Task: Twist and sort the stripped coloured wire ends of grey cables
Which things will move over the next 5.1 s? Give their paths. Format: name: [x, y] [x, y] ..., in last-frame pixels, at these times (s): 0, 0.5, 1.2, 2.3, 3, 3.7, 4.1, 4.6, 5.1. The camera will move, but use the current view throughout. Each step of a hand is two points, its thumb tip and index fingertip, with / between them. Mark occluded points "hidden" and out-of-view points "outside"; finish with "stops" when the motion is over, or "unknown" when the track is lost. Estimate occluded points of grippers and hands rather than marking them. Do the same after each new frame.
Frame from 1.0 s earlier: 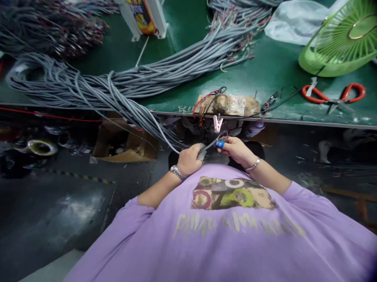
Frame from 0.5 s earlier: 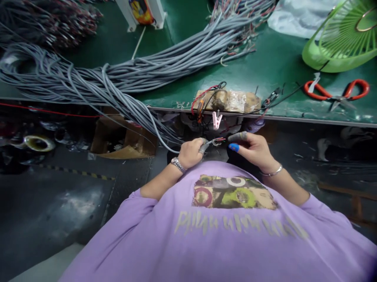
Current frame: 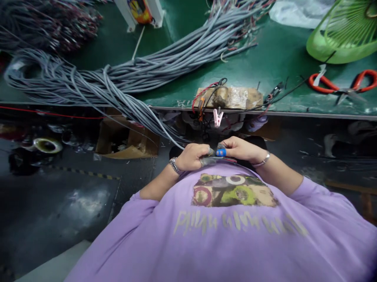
grey cable with stripped coloured ends: [210, 159] [198, 151] [193, 150] [206, 155] [208, 132] [209, 137] [205, 152] [207, 138] [210, 138]
left hand: [212, 160]/[209, 159] [198, 153]/[200, 153] [193, 151]/[196, 153] [210, 158]/[209, 157] [213, 133]/[211, 131] [214, 137]/[212, 137] [209, 156]/[207, 154] [210, 139]/[209, 137] [215, 140]/[213, 138]
right hand: [216, 153]/[225, 156] [223, 135]/[226, 141] [200, 149]/[202, 148] [209, 143]/[223, 148] [224, 103]/[217, 124] [229, 102]/[215, 120] [228, 109]/[218, 126] [221, 105]/[217, 121] [222, 102]/[215, 118]

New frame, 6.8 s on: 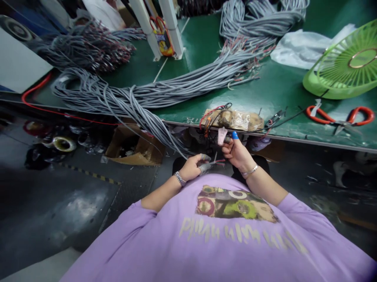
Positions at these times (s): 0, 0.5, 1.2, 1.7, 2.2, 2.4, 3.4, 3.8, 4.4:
small bunch of grey cables: hidden hidden [187, 94] [189, 98] [196, 110] [195, 95] [189, 155] [200, 161] [191, 160]
left hand: [211, 167]/[210, 161] [190, 103]/[191, 90] [191, 102]/[188, 95] [190, 97]/[190, 93] [198, 112]/[197, 111] [198, 100]/[198, 92] [194, 154]/[195, 166] [207, 168]/[205, 166] [194, 151]/[200, 151]
right hand: [233, 128]/[227, 142] [225, 142]/[227, 147] [223, 146]/[226, 150] [218, 147]/[221, 150] [216, 150]/[219, 153] [215, 151]/[219, 154] [211, 156]/[213, 157] [204, 156]/[207, 158] [204, 161]/[208, 157]

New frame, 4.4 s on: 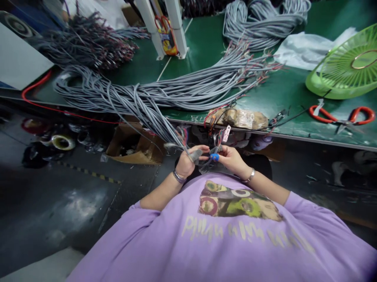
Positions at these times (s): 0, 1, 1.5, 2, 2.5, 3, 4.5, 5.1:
small bunch of grey cables: [196, 157] [200, 159] [207, 163] [207, 145] [214, 145] [217, 146] [206, 158] [214, 146]
left hand: [200, 148]/[205, 149] [206, 158]/[208, 162] [214, 169]/[214, 167] [213, 147]/[212, 144] [222, 146]/[220, 144] [225, 149]/[223, 145] [211, 159]/[210, 157] [222, 149]/[220, 146]
right hand: [210, 158]/[212, 155] [215, 156]/[213, 155] [220, 144]/[227, 152] [225, 132]/[227, 140] [229, 124]/[226, 137] [232, 121]/[225, 135] [234, 124]/[226, 139] [231, 122]/[224, 136]

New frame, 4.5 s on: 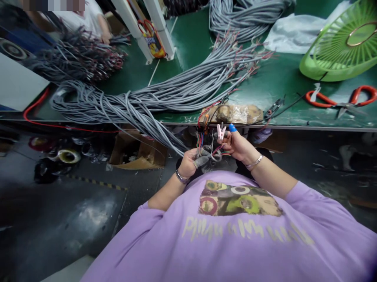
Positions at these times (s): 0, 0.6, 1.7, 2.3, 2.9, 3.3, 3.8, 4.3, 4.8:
small bunch of grey cables: [204, 158] [210, 145] [206, 163] [203, 154] [207, 163] [198, 149] [207, 141] [210, 144] [208, 150]
left hand: [208, 159]/[208, 156] [218, 147]/[216, 145] [212, 165]/[209, 166] [209, 159]/[203, 158] [214, 166]/[211, 166] [200, 148]/[199, 150] [212, 139]/[209, 142] [217, 142]/[211, 146] [214, 152]/[209, 154]
right hand: [228, 121]/[222, 137] [225, 119]/[220, 133] [224, 148]/[224, 149] [220, 161]/[218, 155] [220, 163]/[228, 165] [229, 129]/[233, 141] [225, 123]/[223, 136] [220, 121]/[221, 132] [230, 121]/[223, 136]

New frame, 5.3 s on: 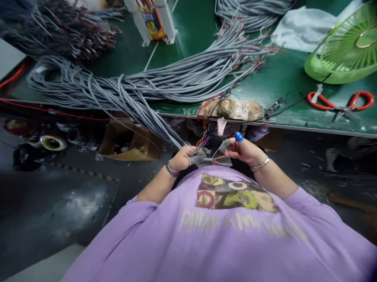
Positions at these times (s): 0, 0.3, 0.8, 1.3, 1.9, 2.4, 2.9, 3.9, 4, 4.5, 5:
small bunch of grey cables: [201, 157] [202, 159] [198, 153] [204, 139] [209, 138] [202, 153] [197, 149] [198, 148] [190, 144] [188, 147] [189, 147]
left hand: [205, 160]/[203, 162] [207, 164]/[204, 163] [204, 156]/[203, 157] [209, 137]/[207, 138] [215, 138]/[210, 141] [206, 157]/[205, 157] [206, 150]/[208, 154] [197, 149]/[199, 151] [189, 142]/[194, 148] [188, 147]/[192, 149] [186, 142]/[190, 152]
right hand: [233, 134]/[224, 150] [222, 154]/[228, 157] [221, 134]/[226, 141] [227, 114]/[222, 130] [224, 115]/[222, 128] [231, 118]/[227, 133] [221, 137]/[220, 141] [204, 146]/[211, 147] [202, 143]/[208, 145] [190, 143]/[194, 142] [198, 146]/[204, 149]

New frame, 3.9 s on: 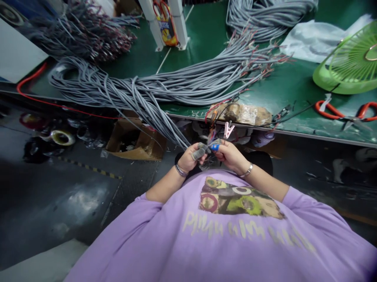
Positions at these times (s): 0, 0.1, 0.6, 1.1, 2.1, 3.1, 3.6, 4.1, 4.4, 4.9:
small bunch of grey cables: [204, 149] [196, 145] [194, 148] [195, 148] [203, 163] [217, 142] [218, 144] [214, 163] [207, 163] [208, 154]
left hand: [204, 150]/[204, 152] [197, 143]/[200, 149] [195, 147]/[198, 151] [193, 143]/[196, 153] [205, 166]/[206, 165] [222, 143]/[222, 142] [223, 148]/[222, 147] [218, 167]/[218, 165] [210, 166]/[209, 160] [211, 154]/[208, 158]
right hand: [210, 147]/[217, 149] [209, 145]/[214, 147] [197, 144]/[201, 143] [204, 147]/[210, 151] [221, 145]/[225, 148] unknown

